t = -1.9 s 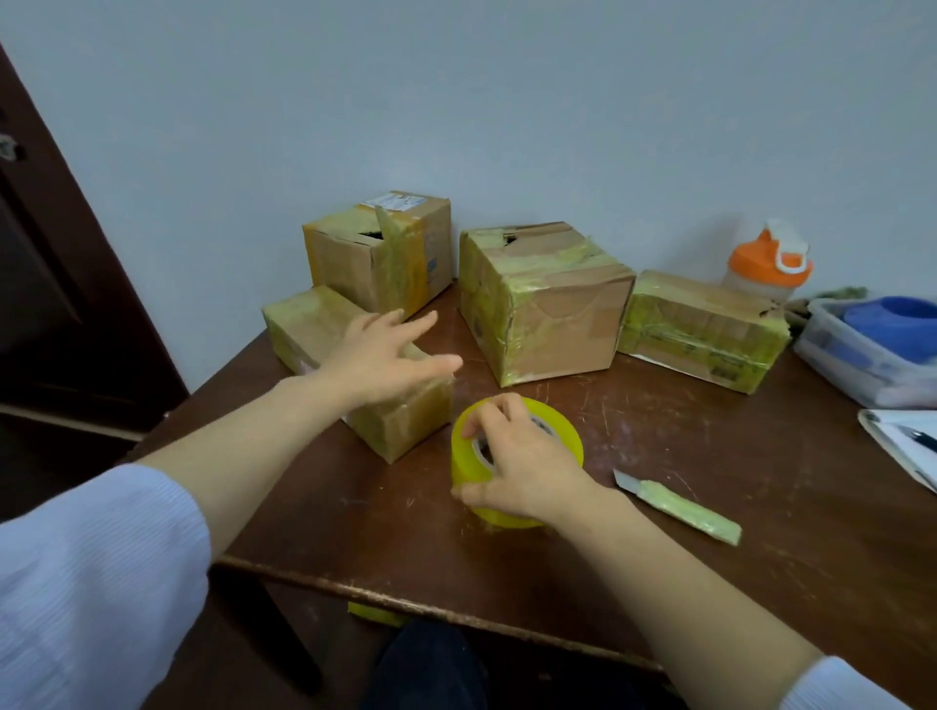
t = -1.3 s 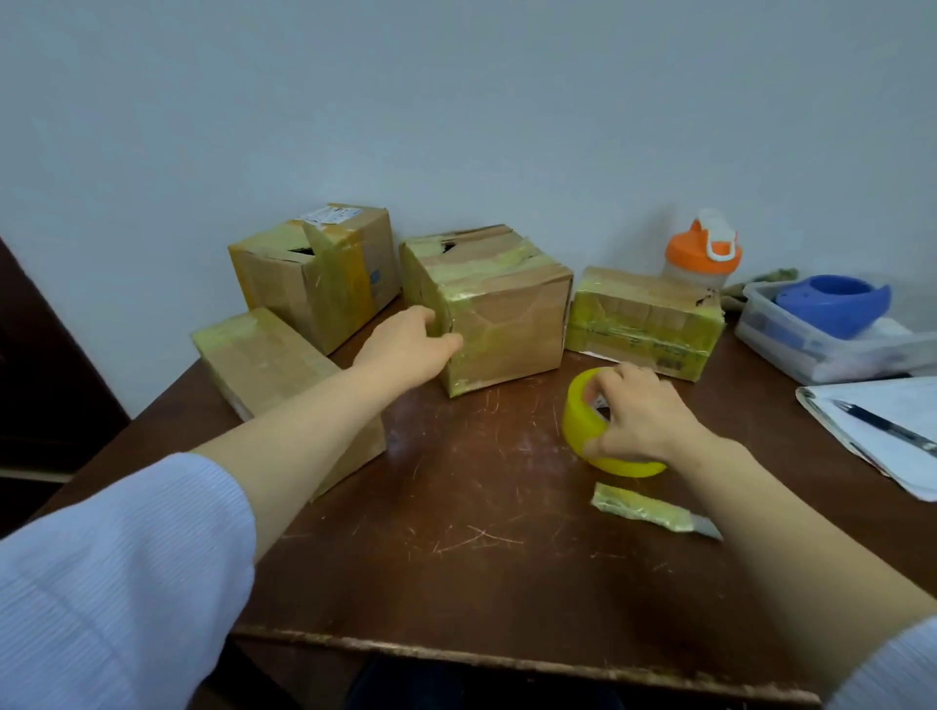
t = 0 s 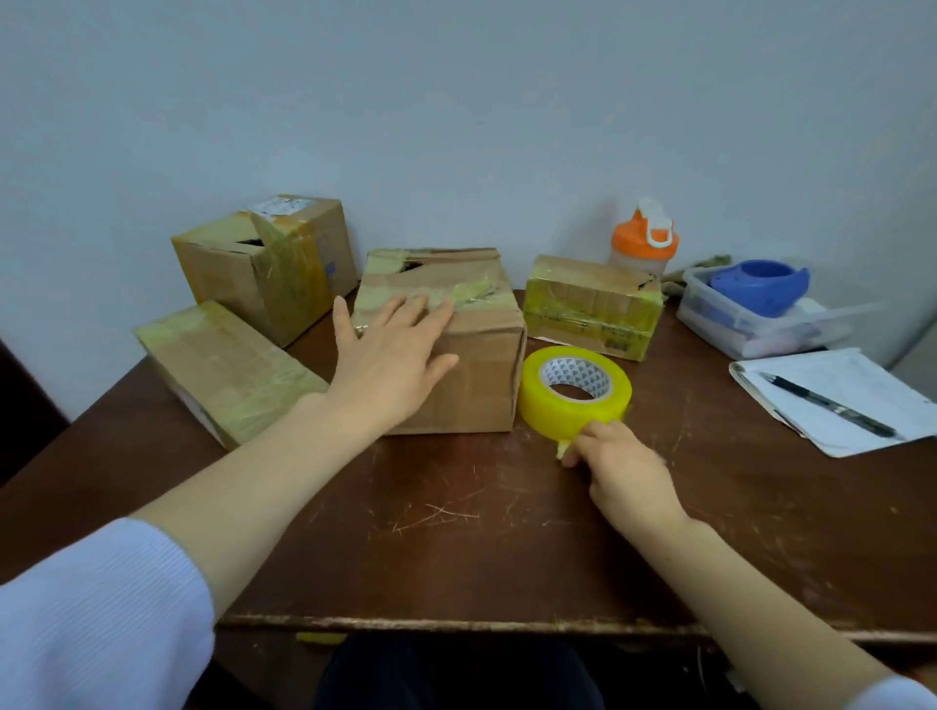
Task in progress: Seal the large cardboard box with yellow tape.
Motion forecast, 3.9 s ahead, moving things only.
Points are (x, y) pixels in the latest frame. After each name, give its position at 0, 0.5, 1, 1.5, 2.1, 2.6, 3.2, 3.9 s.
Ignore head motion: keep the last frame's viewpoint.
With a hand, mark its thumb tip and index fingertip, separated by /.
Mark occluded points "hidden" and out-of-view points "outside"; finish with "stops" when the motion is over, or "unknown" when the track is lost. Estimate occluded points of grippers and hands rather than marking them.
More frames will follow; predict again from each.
large cardboard box: (442, 340) (442, 360) (444, 381) stops
pale green utility knife: (565, 449) (581, 424) stops
left hand: (456, 347)/(450, 290) (439, 356)/(441, 316) (515, 399)/(485, 296) (512, 387)/(476, 325) (509, 388)/(477, 329) (508, 387)/(472, 340) (509, 386)/(476, 335) (503, 388)/(466, 344)
right hand: (600, 463)/(565, 449) (524, 325)/(516, 326) (504, 304)/(504, 316) (480, 319)/(498, 325) (470, 324)/(498, 302) (495, 312)/(493, 306) (506, 322)/(504, 324) (506, 313)/(509, 309)

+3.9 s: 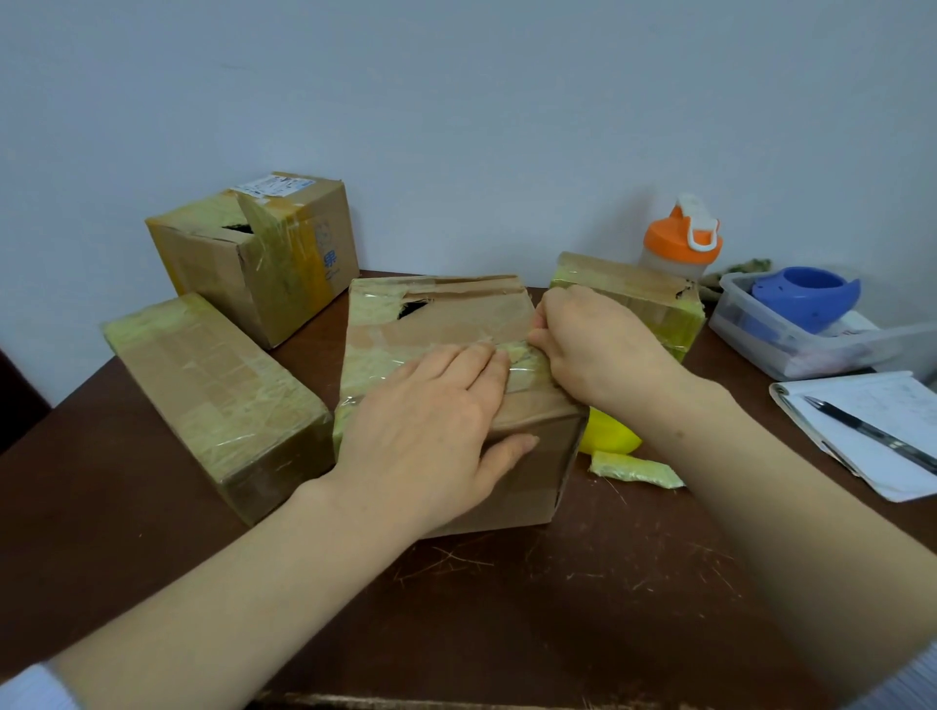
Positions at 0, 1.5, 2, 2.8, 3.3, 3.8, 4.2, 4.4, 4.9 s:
large cardboard box: (461, 401) (464, 407) (463, 406) (487, 424) (474, 427) stops
left hand: (534, 427)/(487, 363) (530, 426)/(493, 297) (523, 440)/(498, 322) (402, 341)/(385, 302) (420, 351)/(414, 310) (429, 355)/(407, 296) stops
right hand: (533, 327)/(537, 321) (509, 303)/(533, 334) (508, 326)/(510, 356) (506, 299)/(489, 283) (458, 319)/(413, 319) (436, 336)/(417, 339) (454, 347)/(423, 357) (462, 323)/(406, 315) (449, 348)/(437, 362)

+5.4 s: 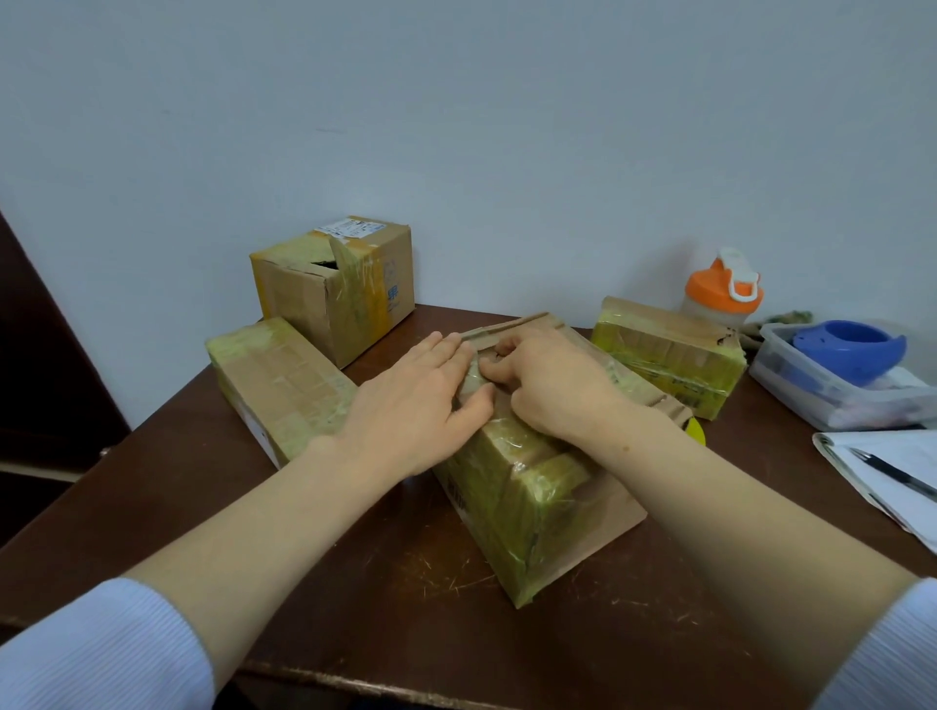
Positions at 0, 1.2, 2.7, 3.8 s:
large cardboard box: (530, 449) (585, 460) (633, 467) (701, 519)
yellow tape roll: (694, 432) (677, 442) (791, 426) (915, 345)
left hand: (491, 380)/(471, 330) (615, 517)/(567, 370) (677, 524)/(679, 408) (884, 424)/(920, 362)
right hand: (503, 371)/(482, 377) (651, 484)/(643, 429) (839, 371)/(845, 372) outside/(886, 330)

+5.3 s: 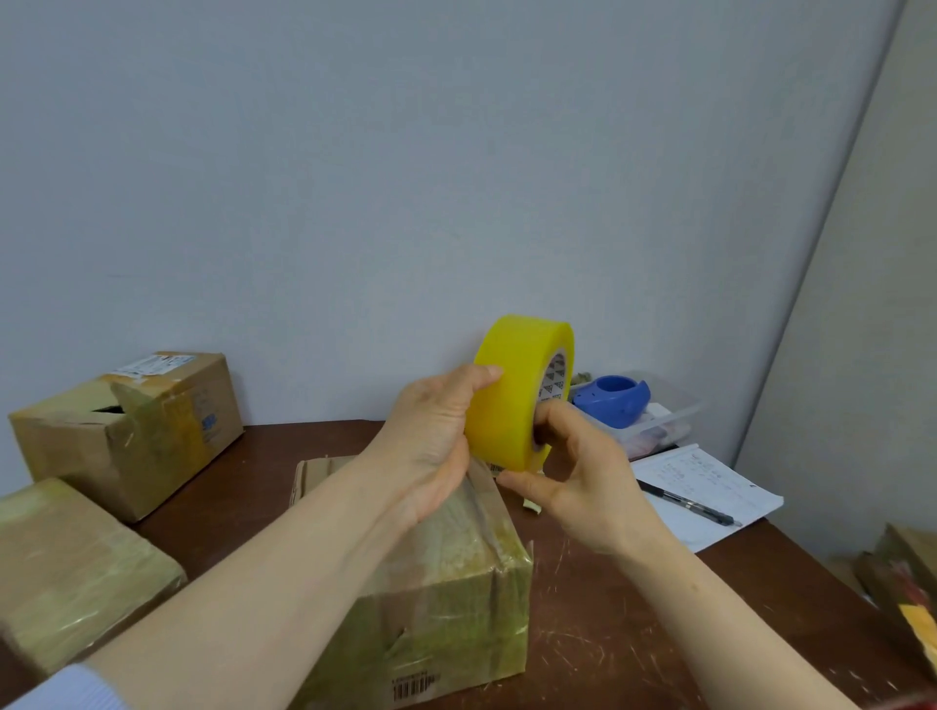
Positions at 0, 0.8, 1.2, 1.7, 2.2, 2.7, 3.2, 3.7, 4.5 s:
yellow tape roll: (521, 392) (510, 398) (516, 387) (511, 414) (542, 426) (549, 420) (537, 431) (569, 491) (471, 458)
left hand: (504, 371)/(517, 379) (495, 392)/(510, 392) (496, 368)/(516, 382) (491, 367)/(499, 382) (495, 358)/(495, 378) (491, 358)/(493, 366) (459, 317)/(468, 341) (456, 365)/(449, 388) (403, 431)/(390, 436)
right hand: (493, 475)/(513, 440) (493, 435)/(489, 395) (479, 453)/(497, 419) (565, 333)/(567, 395) (591, 416)/(548, 388) (524, 436)/(567, 405) (562, 490)/(516, 427) (616, 483)/(546, 439) (455, 375)/(442, 379)

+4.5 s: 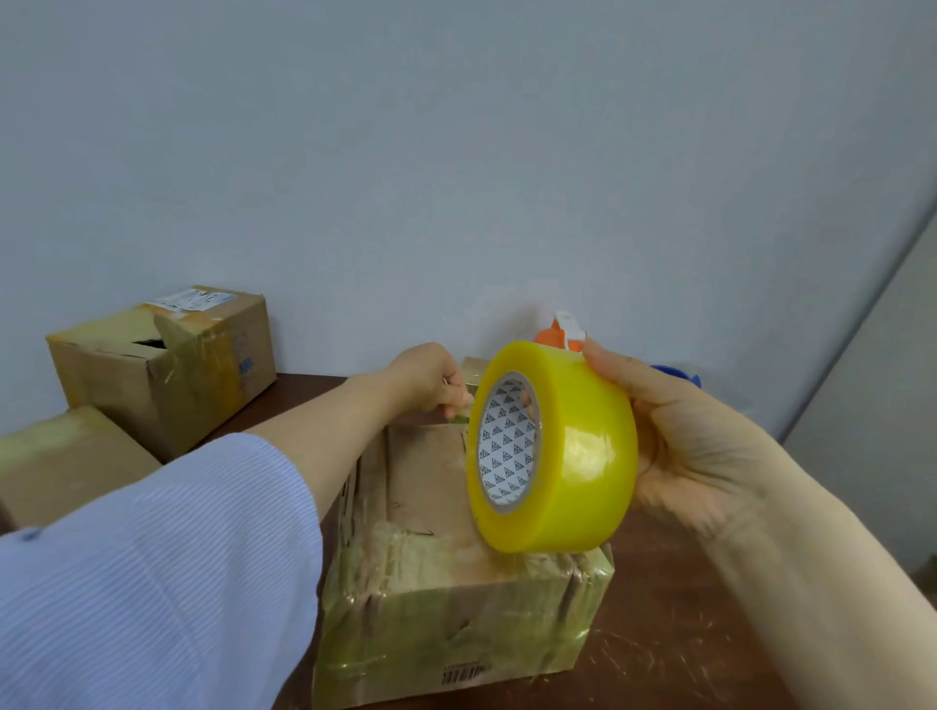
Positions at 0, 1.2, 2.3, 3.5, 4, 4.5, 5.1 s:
large cardboard box: (454, 564) (447, 580) (456, 575) (447, 541) (440, 530) (425, 530) (482, 563)
yellow tape roll: (550, 447) (545, 493) outside (576, 659) (569, 639) (562, 634) (563, 420)
left hand: (459, 402)/(449, 407) (458, 430)/(456, 443) (507, 406)/(472, 434) (503, 542)/(495, 442) (535, 468)/(459, 403) (510, 512)/(471, 436) (451, 374)/(430, 404)
right hand: (579, 358)/(544, 359) (557, 436)/(525, 455) outside (568, 566)/(559, 600) (544, 655)/(565, 557) (540, 630)/(560, 544) (553, 324)/(530, 311)

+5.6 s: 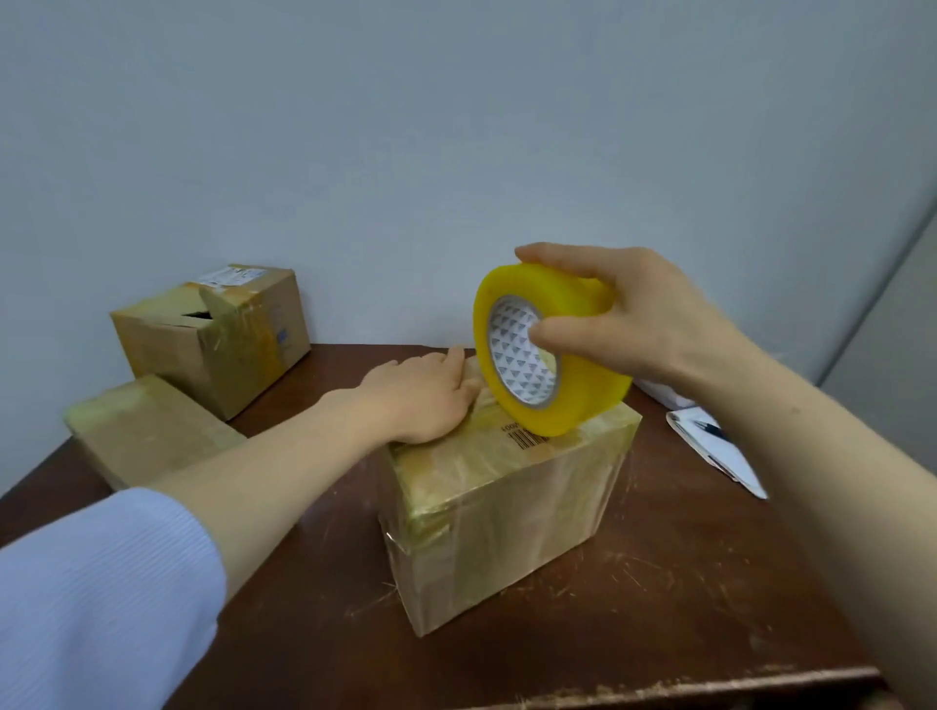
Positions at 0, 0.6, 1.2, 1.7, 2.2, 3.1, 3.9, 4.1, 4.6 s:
large cardboard box: (501, 490) (509, 482) (504, 484) (511, 483) (495, 484) (456, 450) stops
yellow tape roll: (552, 348) (705, 628) (640, 613) (626, 618) (665, 444) (565, 370) (605, 557) (598, 556) (598, 553)
left hand: (478, 373)/(464, 345) (487, 374)/(472, 342) (580, 392)/(536, 340) (561, 489)/(563, 379) (519, 373)/(525, 374) (474, 432)/(441, 357) (478, 445)/(464, 355) (527, 373)/(484, 336) (538, 405)/(537, 377)
right hand: (533, 327)/(507, 243) (614, 538)/(580, 457) (572, 540)/(555, 465) (603, 673)/(607, 491) (625, 415)/(559, 332) (498, 334)/(495, 319) (521, 460)/(511, 439) (521, 463)/(506, 434) (525, 462)/(521, 462)

